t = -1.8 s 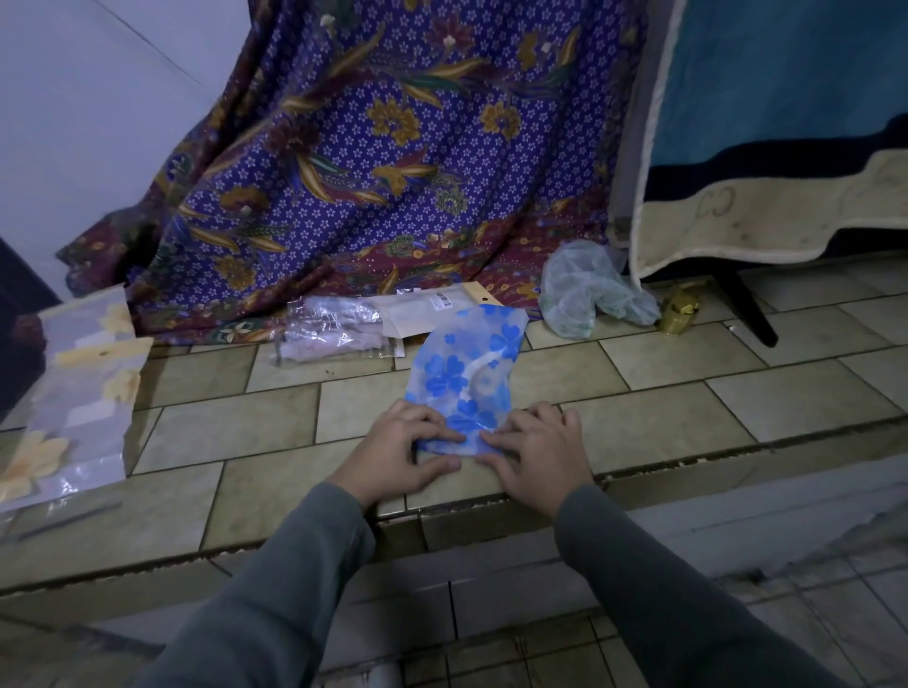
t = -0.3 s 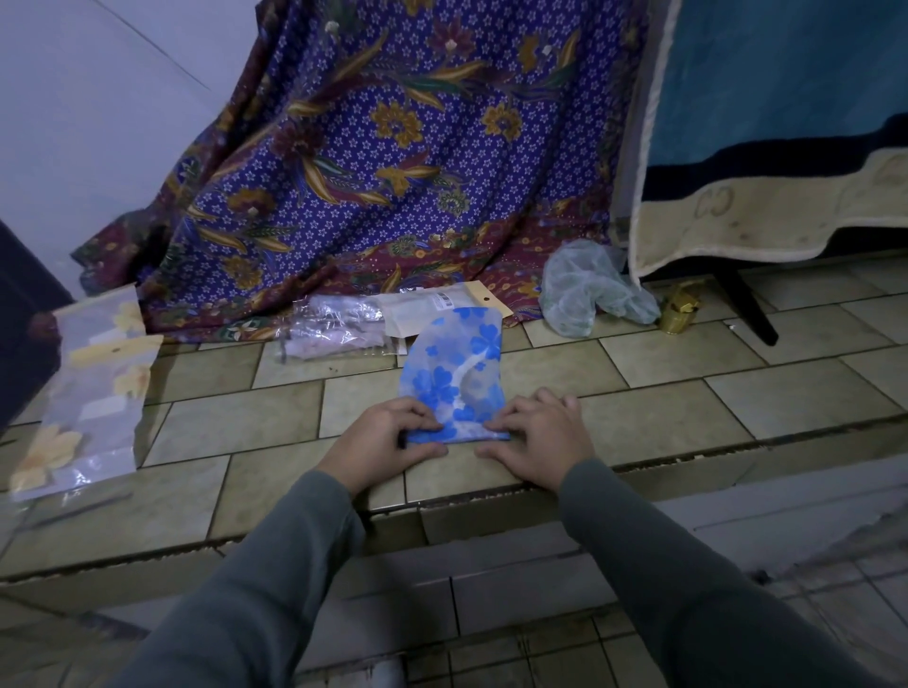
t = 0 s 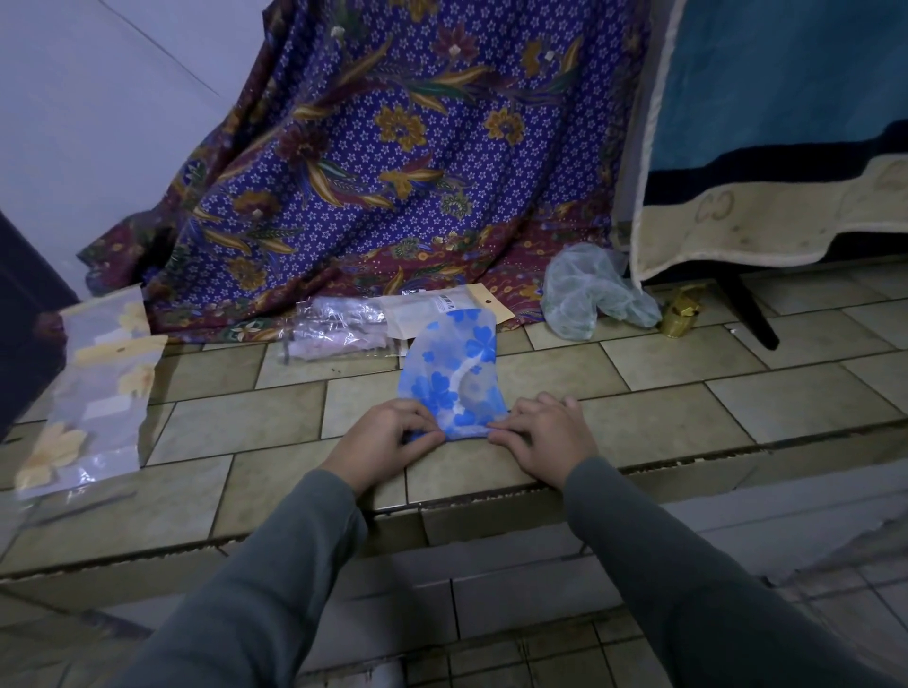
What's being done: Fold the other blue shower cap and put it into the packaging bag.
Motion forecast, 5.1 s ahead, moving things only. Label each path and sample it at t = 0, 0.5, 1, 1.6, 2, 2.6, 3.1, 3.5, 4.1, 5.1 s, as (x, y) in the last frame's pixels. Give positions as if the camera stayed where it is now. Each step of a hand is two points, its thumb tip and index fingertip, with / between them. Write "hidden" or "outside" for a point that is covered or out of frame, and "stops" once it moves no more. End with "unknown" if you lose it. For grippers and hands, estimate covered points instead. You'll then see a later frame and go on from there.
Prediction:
left hand: (446, 435)/(438, 440) (433, 413)/(428, 424) (438, 433)/(437, 414) (432, 435)/(428, 432) (424, 417)/(416, 429) (439, 428)/(429, 418) (428, 439)/(432, 418) (424, 428)/(422, 430) (413, 414)/(416, 407) (414, 426)/(416, 424)
right hand: (485, 425)/(485, 418) (490, 403)/(490, 409) (484, 414)/(488, 415) (480, 429)/(482, 424) (484, 407)/(485, 414) (471, 406)/(472, 406) (471, 420)/(476, 405) (471, 419)/(477, 417) (470, 397)/(476, 400) (472, 415)/(467, 406)

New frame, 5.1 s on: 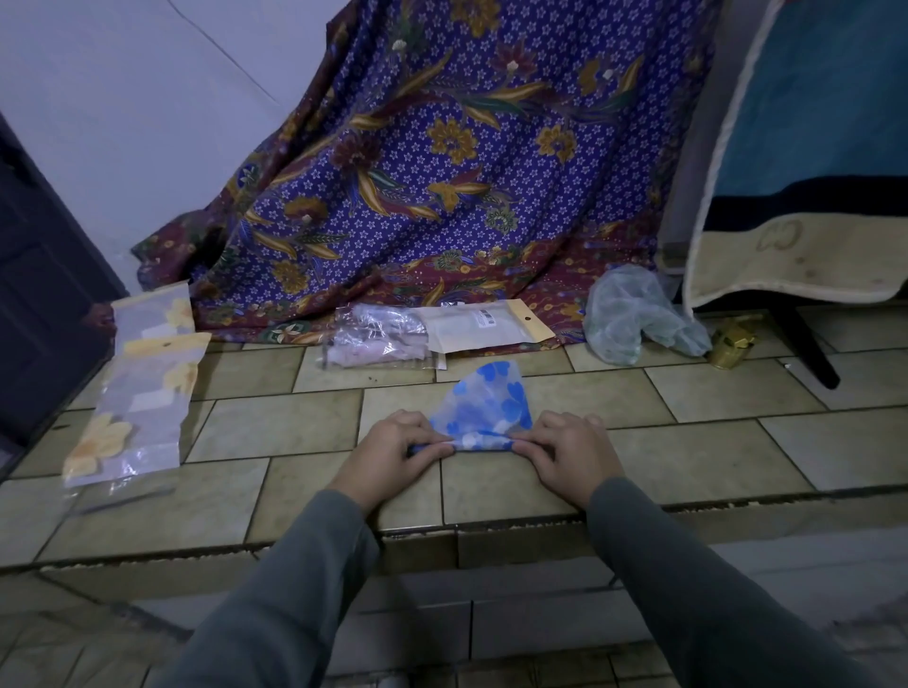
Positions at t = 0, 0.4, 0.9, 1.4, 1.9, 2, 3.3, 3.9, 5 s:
blue floral shower cap: (484, 409) (485, 412) (487, 409) (489, 407) (488, 422) (489, 421) (491, 432) (482, 430) (454, 427)
left hand: (454, 444)/(454, 441) (446, 429)/(443, 435) (453, 428)/(465, 418) (474, 441)/(471, 416) (470, 436)/(465, 442) (471, 423)/(464, 432) (468, 440)/(465, 438) (456, 417)/(456, 409) (444, 420)/(440, 404)
right hand: (512, 437)/(506, 426) (515, 422)/(512, 424) (512, 426)/(516, 423) (504, 429)/(506, 410) (513, 423)/(514, 431) (513, 415)/(513, 420) (510, 428)/(510, 428) (507, 408)/(513, 408) (469, 423)/(471, 419)

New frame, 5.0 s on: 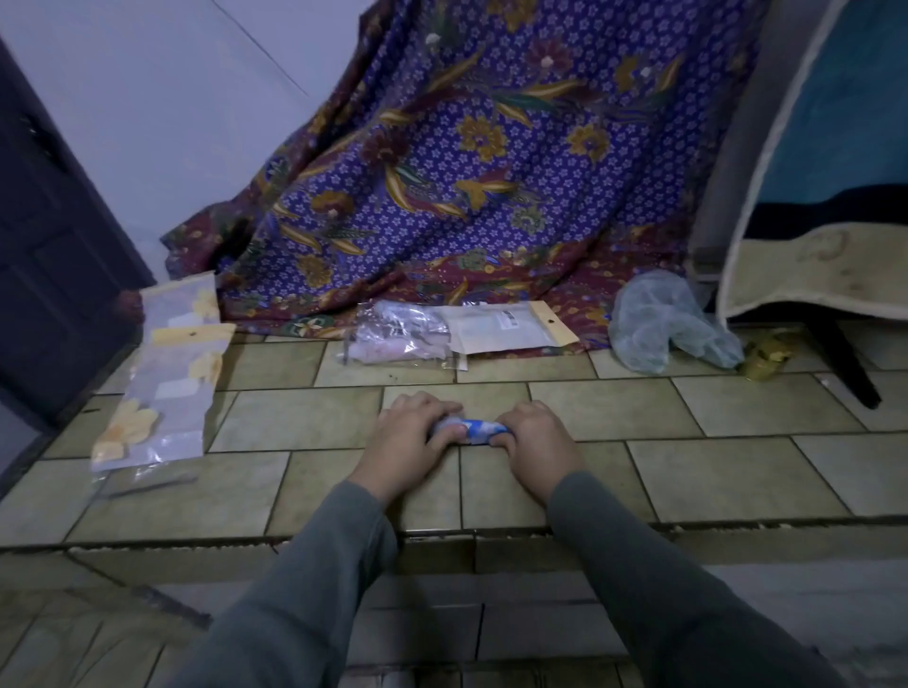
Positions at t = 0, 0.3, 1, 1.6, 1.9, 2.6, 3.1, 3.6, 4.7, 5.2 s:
blue floral shower cap: (475, 430) (388, 406) (290, 401) (345, 351) (364, 331) (384, 389) (341, 410) (362, 426) hidden hidden
clear packaging bag with yellow header: (165, 397) (165, 397) (192, 385) (316, 411) (353, 422) (444, 421) (458, 415) (455, 414) (468, 415) (485, 381)
left hand: (466, 423)/(461, 406) (267, 418)/(247, 403) (180, 435)/(190, 432) (309, 396)/(317, 407) (290, 379)/(298, 392) (389, 387)/(382, 366) (331, 410)/(323, 419) (365, 424)/(350, 430) (378, 374)/(397, 388) (369, 402)/(354, 384)
right hand: (490, 427)/(492, 422) (416, 418)/(429, 425) (315, 415)/(334, 426) (388, 376)/(384, 371) (406, 359)/(402, 352) (397, 388)/(399, 385) (391, 443)/(394, 394) (398, 430)/(394, 399) (423, 415)/(415, 391) (444, 377)/(434, 360)

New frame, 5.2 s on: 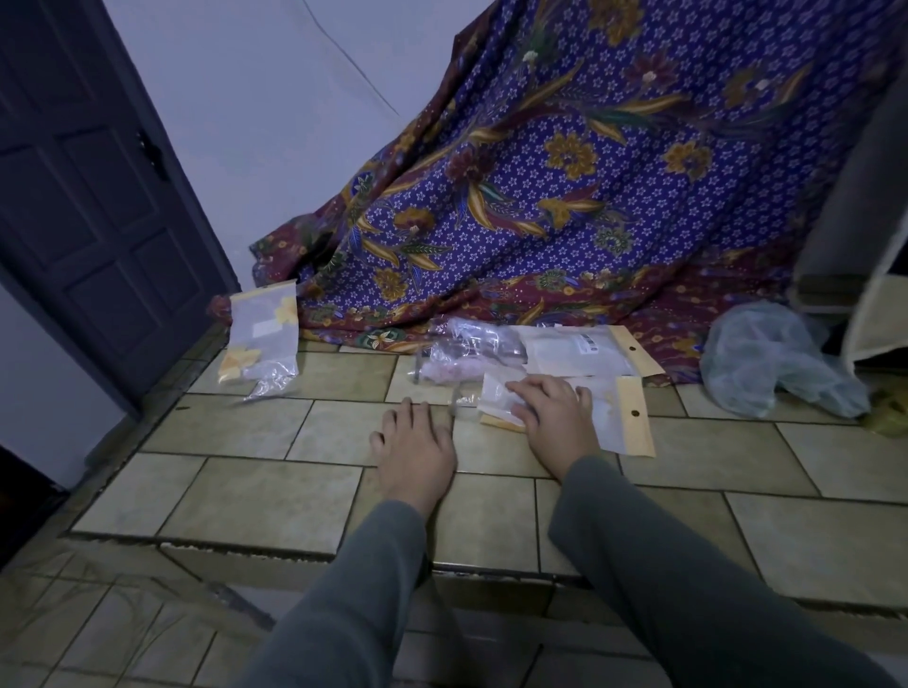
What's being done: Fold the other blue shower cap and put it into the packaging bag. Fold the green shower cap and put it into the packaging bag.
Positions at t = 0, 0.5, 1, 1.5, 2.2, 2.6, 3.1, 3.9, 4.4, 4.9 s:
clear packaging bag with yellow header: (565, 411) (533, 376) (534, 397) (516, 405) stops
pale green shower cap: (773, 360) (773, 360) (773, 360) (773, 360) (711, 387) (636, 407) (532, 439) (408, 454) (404, 449) (354, 423)
left hand: (441, 423)/(425, 402) (443, 430)/(426, 425) (493, 432)/(484, 404) (681, 489)/(671, 449) (662, 438)/(643, 399) (624, 352)/(602, 324) (500, 385)/(473, 382) (370, 391)/(349, 391) (349, 369)/(346, 380) (288, 366)/(286, 361)
right hand: (518, 403)/(509, 384) (489, 373)/(490, 352) (517, 390)/(519, 380) (710, 410)/(719, 383) (701, 442)/(685, 416) (687, 336)/(674, 323) (623, 364)/(615, 361) (437, 390)/(453, 402) (432, 372)/(454, 365) (378, 419)/(397, 417)

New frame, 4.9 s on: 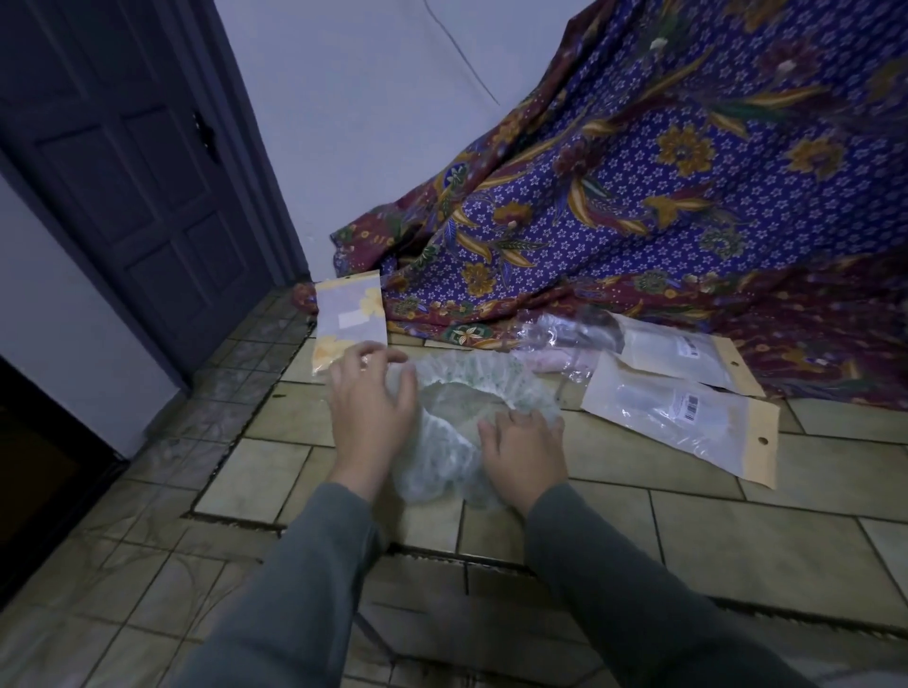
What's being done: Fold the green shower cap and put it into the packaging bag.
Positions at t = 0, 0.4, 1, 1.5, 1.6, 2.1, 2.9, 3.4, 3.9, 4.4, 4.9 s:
pale green shower cap: (461, 423) (456, 432) (448, 429) (442, 466) (443, 468) (453, 478) (457, 470) (465, 465) (470, 456) (467, 432) (465, 444)
left hand: (406, 363)/(402, 358) (443, 458)/(409, 398) (472, 489)/(430, 407) (455, 457)/(444, 364) (457, 471)/(448, 366) (465, 438)/(434, 386) (463, 402)/(436, 361) (431, 440)/(420, 417) (427, 564)/(431, 491) (404, 450)/(399, 446) (396, 434)/(378, 419)
right hand: (486, 419)/(496, 417) (488, 437)/(495, 403) (474, 443)/(497, 407) (469, 399)/(481, 373) (473, 411)/(468, 368) (473, 430)/(495, 388) (492, 439)/(521, 412) (505, 439)/(508, 419) (522, 540)/(517, 480) (530, 466)/(539, 449) (524, 424)/(541, 418)

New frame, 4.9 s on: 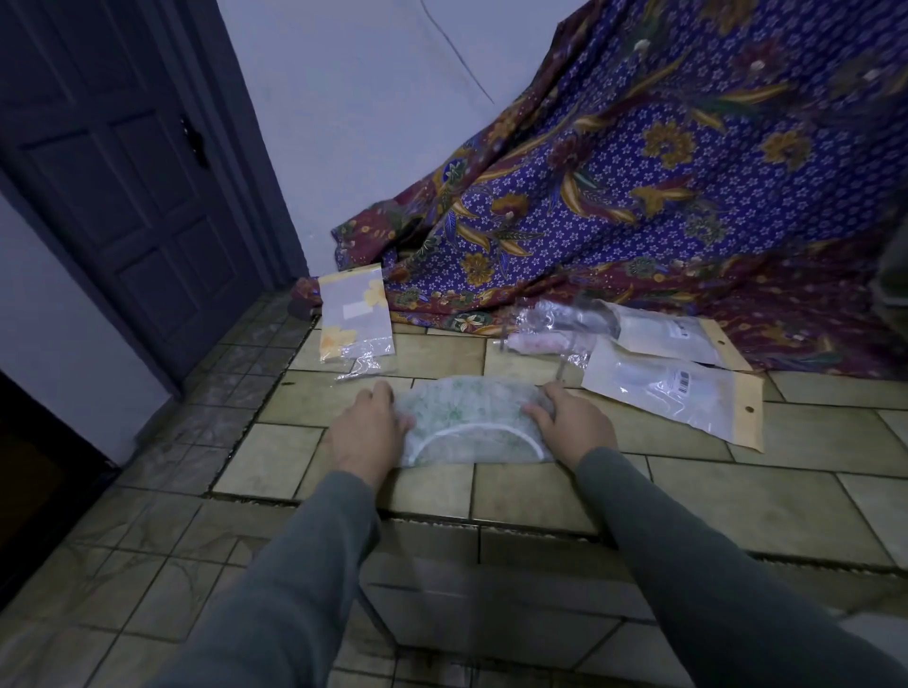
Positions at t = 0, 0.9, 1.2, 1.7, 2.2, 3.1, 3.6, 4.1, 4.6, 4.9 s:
pale green shower cap: (472, 421) (471, 413) (468, 416) (448, 410) (451, 381) (449, 387) (450, 386) (453, 383) (450, 378) (449, 376)
left hand: (406, 414)/(388, 401) (469, 415)/(452, 378) (450, 410)/(450, 383) (410, 418)/(407, 425) (467, 436)/(471, 433) (483, 459)/(474, 452) (471, 441)/(465, 438) (473, 448)/(468, 446) (468, 449)/(462, 436) (460, 433)/(458, 431)
right hand: (528, 400)/(543, 396) (479, 408)/(481, 376) (492, 404)/(492, 373) (452, 428)/(455, 408) (486, 424)/(475, 413) (499, 440)/(500, 442) (499, 418)/(508, 432) (496, 433)/(498, 438) (494, 425)/(498, 433) (495, 414)/(496, 423)

